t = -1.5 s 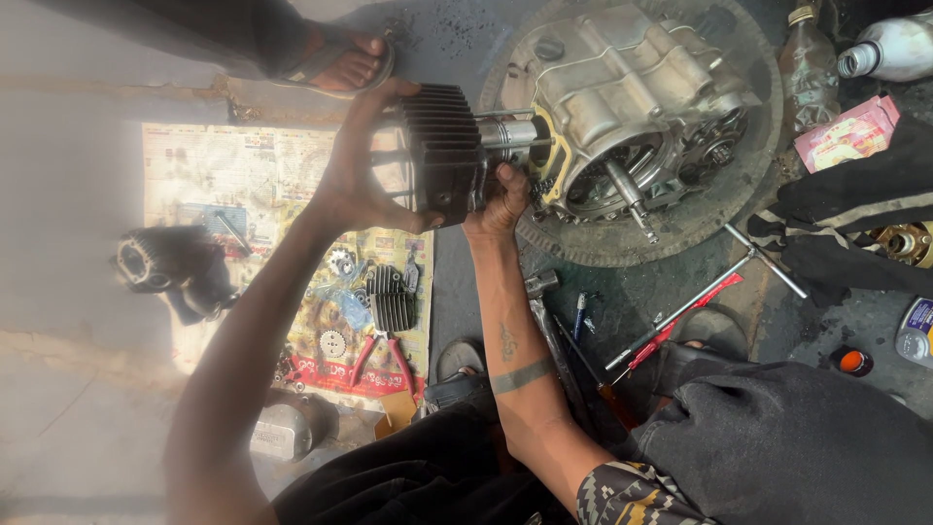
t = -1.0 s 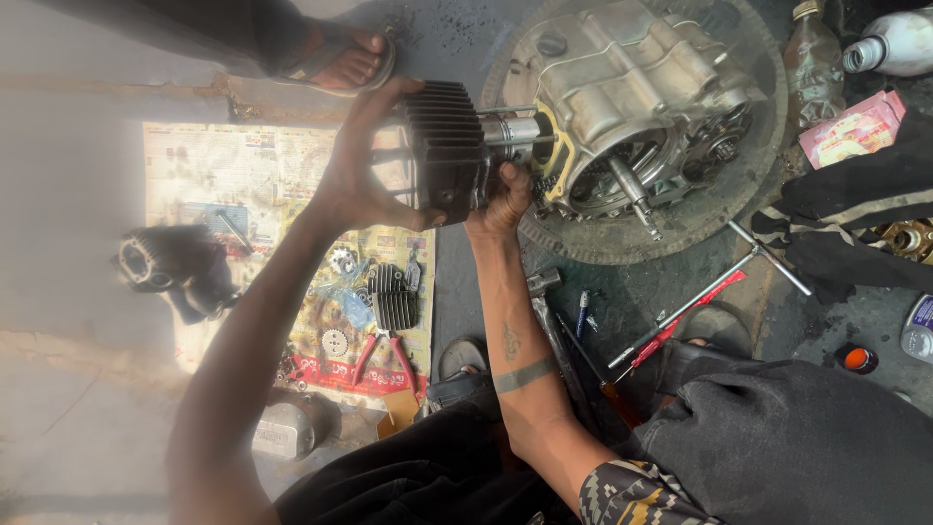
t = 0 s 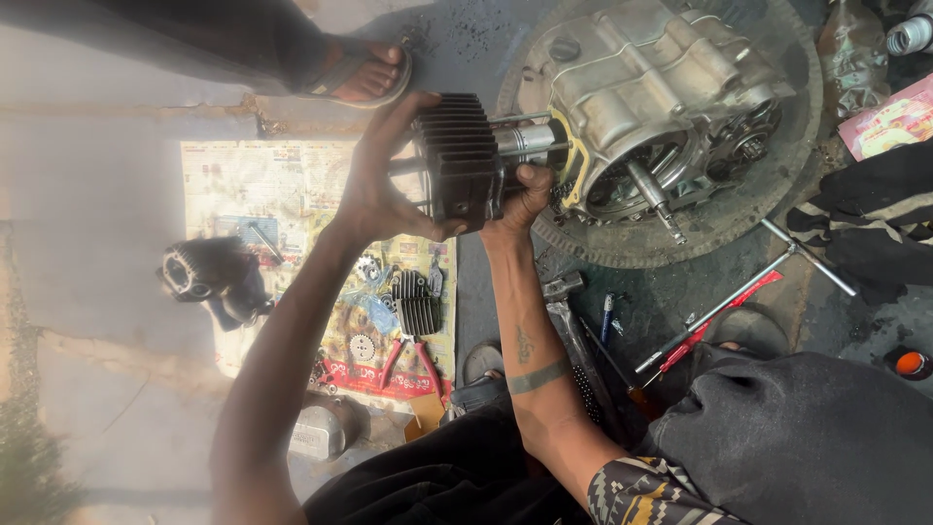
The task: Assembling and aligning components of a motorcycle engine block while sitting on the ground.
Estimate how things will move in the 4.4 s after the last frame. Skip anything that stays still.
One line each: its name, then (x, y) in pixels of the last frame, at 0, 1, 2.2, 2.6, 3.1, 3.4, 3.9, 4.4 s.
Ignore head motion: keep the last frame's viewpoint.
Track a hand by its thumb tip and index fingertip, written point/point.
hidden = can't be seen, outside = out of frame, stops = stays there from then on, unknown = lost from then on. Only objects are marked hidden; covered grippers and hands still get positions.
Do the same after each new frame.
black finned cylinder block: (458, 157) (470, 119) (482, 120) (455, 125) (452, 130) (452, 133) (455, 141) (461, 137)
left hand: (462, 230)/(432, 93) (474, 164)/(491, 7) (484, 185)/(515, 61) (456, 187)/(391, 64) (452, 190)/(405, 73) (457, 191)/(405, 76) (461, 197)/(410, 82) (467, 193)/(414, 82)
right hand: (523, 167)/(506, 130) (517, 156)/(496, 127) (510, 165)/(494, 129) (508, 164)/(493, 126) (507, 163)/(499, 116) (509, 160)/(506, 110) (516, 158)/(503, 118) (515, 169)/(498, 128)

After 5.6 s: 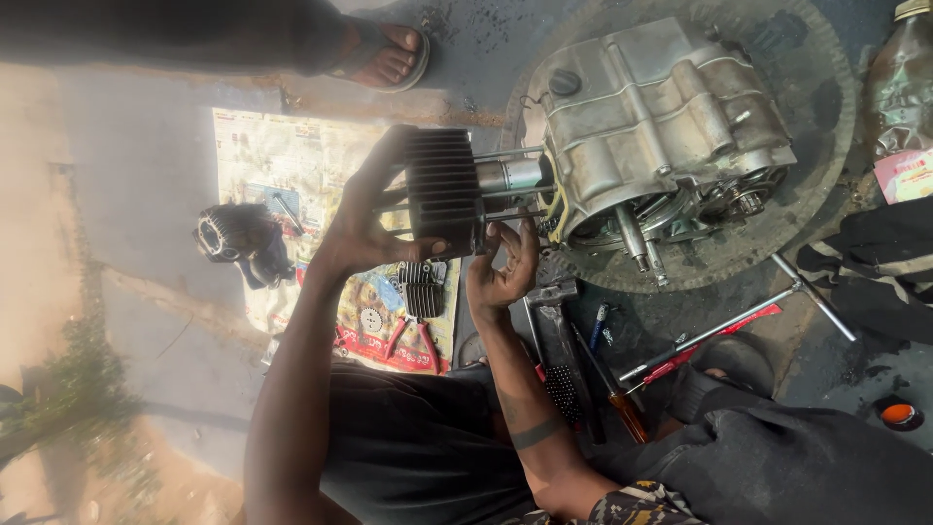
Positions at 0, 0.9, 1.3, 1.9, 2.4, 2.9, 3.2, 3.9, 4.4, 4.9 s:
left hand: (442, 251)/(415, 125) (446, 282)/(406, 129) (451, 265)/(418, 138) (449, 266)/(420, 142) (448, 267)/(415, 143) (452, 278)/(422, 146) stops
right hand: (491, 232)/(523, 221) (492, 221)/(542, 206) (499, 219)/(540, 203) (507, 247)/(509, 220) (546, 204)/(519, 172) (546, 206)/(529, 163) (544, 208)/(520, 170) (516, 221)/(505, 173) (513, 220)/(514, 166) (518, 215)/(523, 155)

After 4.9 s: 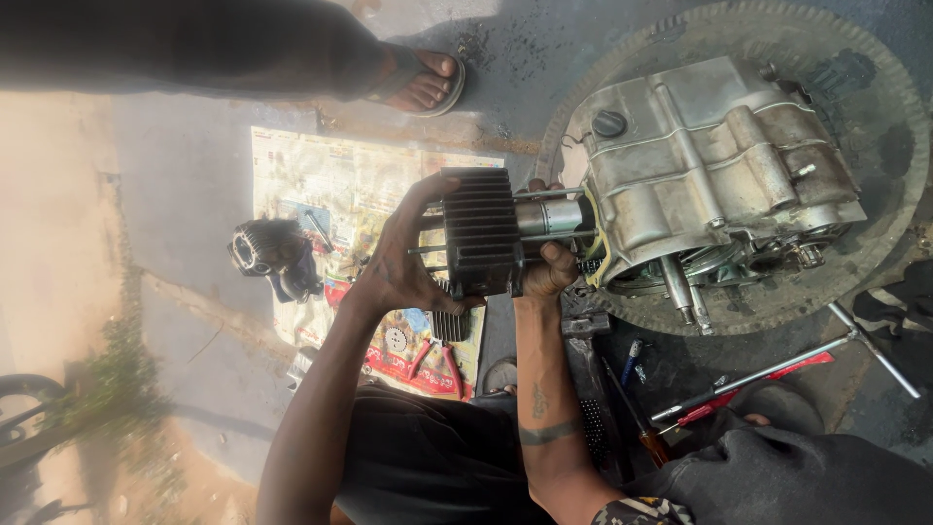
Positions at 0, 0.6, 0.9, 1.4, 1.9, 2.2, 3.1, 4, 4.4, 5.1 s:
left hand: (474, 306)/(455, 181) (478, 305)/(457, 183) (483, 303)/(459, 183) (478, 301)/(455, 180) (479, 299)/(460, 174) (484, 297)/(464, 175) (352, 262)/(398, 122) (501, 184)/(529, 190) (516, 189)/(532, 208) (509, 167)/(522, 196)
right hand: (548, 248)/(555, 186) (547, 248)/(548, 190) (546, 250)/(551, 200) (541, 253)/(537, 191) (543, 250)/(534, 189) (545, 251)/(538, 192) (540, 257)/(535, 208) (545, 256)/(540, 187) (543, 257)/(556, 184) (551, 255)/(579, 231)

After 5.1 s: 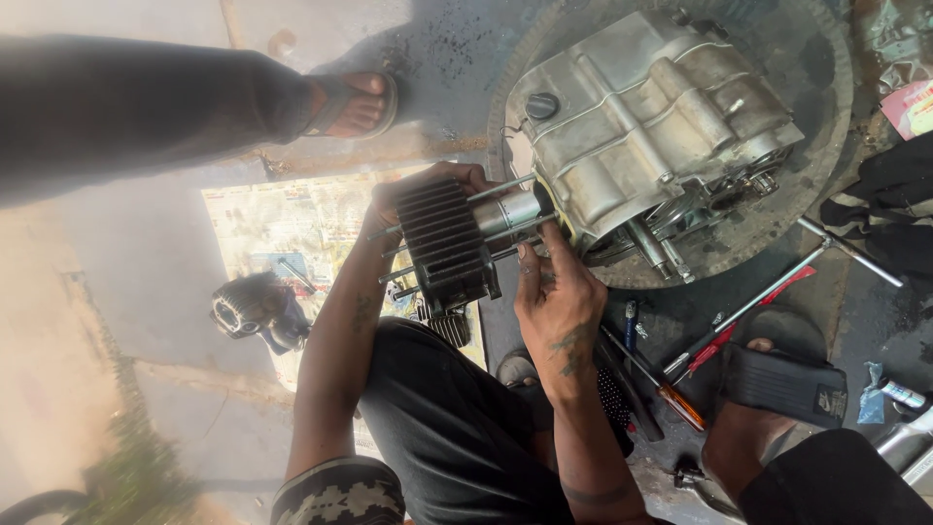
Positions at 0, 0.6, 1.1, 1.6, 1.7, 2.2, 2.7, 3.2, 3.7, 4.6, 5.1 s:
left hand: (460, 176)/(482, 199) (466, 178)/(485, 200) (473, 194)/(484, 201) (475, 189)/(485, 200) (467, 188)/(484, 195) (477, 192)/(486, 201) (468, 178)/(482, 196) (466, 185)/(483, 198) (464, 182)/(473, 200) (449, 190)/(478, 205) (373, 186)/(475, 178)
right hand: (522, 252)/(543, 220) (520, 249)/(535, 230) (520, 247)/(534, 230) (520, 246)/(537, 225) (521, 246)/(538, 226) (522, 247)/(541, 220) (526, 241)/(548, 216) (527, 242)/(544, 221) (522, 245)/(539, 223) (515, 277)/(516, 287) (509, 193)/(530, 181)

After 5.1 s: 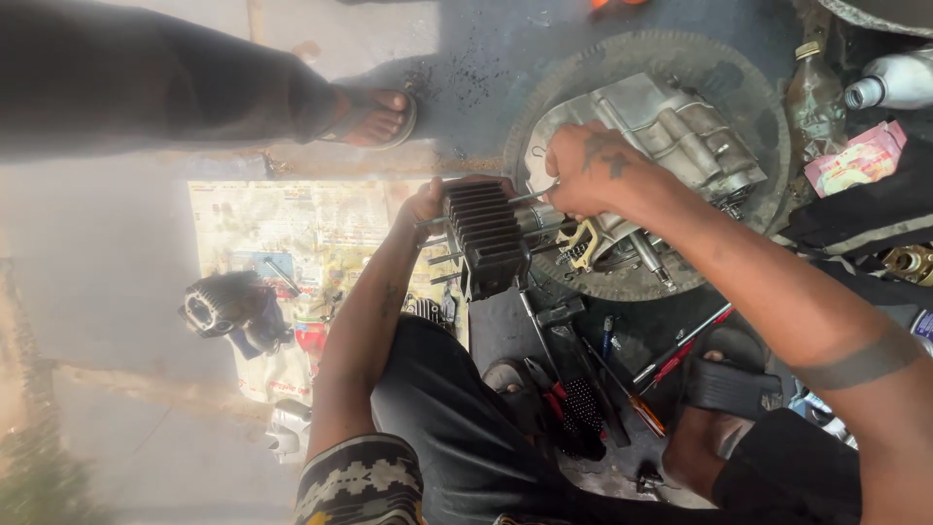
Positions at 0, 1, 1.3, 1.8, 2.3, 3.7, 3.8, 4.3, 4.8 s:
black finned cylinder block: (485, 238) (486, 239) (487, 237) (483, 241) (473, 237) (452, 235) (439, 232) (420, 242) (414, 245)
left hand: (429, 179)/(506, 189) (438, 199)/(513, 185) (442, 196)/(512, 183) (434, 200)/(508, 194) (426, 203)/(497, 208) (490, 195)/(497, 201) (489, 198)/(494, 205) (481, 185)/(488, 191) (434, 185)/(446, 191)
right hand: (553, 195)/(568, 189) (539, 220)/(548, 183) (540, 216)/(547, 181) (541, 220)/(542, 171) (491, 289)/(553, 234) (518, 252)/(555, 248) (514, 247)/(551, 246) (514, 249)/(542, 254) (510, 254)/(545, 262)

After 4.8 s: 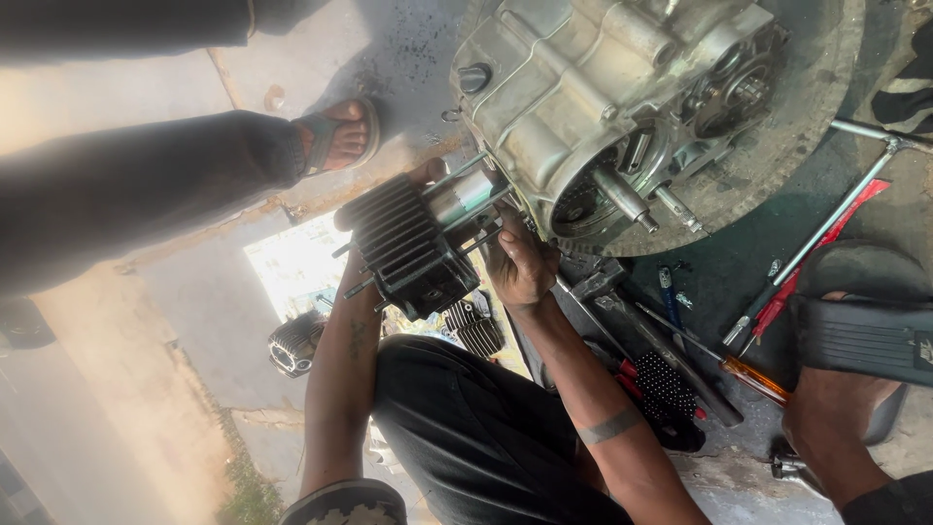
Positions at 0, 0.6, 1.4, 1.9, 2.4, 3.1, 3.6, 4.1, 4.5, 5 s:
black finned cylinder block: (410, 246) (420, 250) (358, 250) (350, 240) (343, 236) (334, 245) (342, 250) (338, 257) (358, 256) (424, 141)
left hand: (404, 178)/(426, 177) (395, 186)/(421, 185) (397, 194)/(425, 196) (395, 196)/(423, 199) (385, 197)/(416, 199) (374, 191)/(410, 193) (368, 186)/(407, 187) (367, 183)/(410, 181) (371, 180)/(418, 176) (371, 209)/(423, 192)
right hand: (482, 229)/(507, 230) (509, 225)/(526, 232) (480, 214)/(487, 182) (478, 208)/(485, 182) (475, 198)/(522, 185) (483, 203)/(511, 201) (486, 207)/(501, 211) (503, 246)/(538, 249) (499, 222)/(534, 222) (532, 132)/(572, 119)

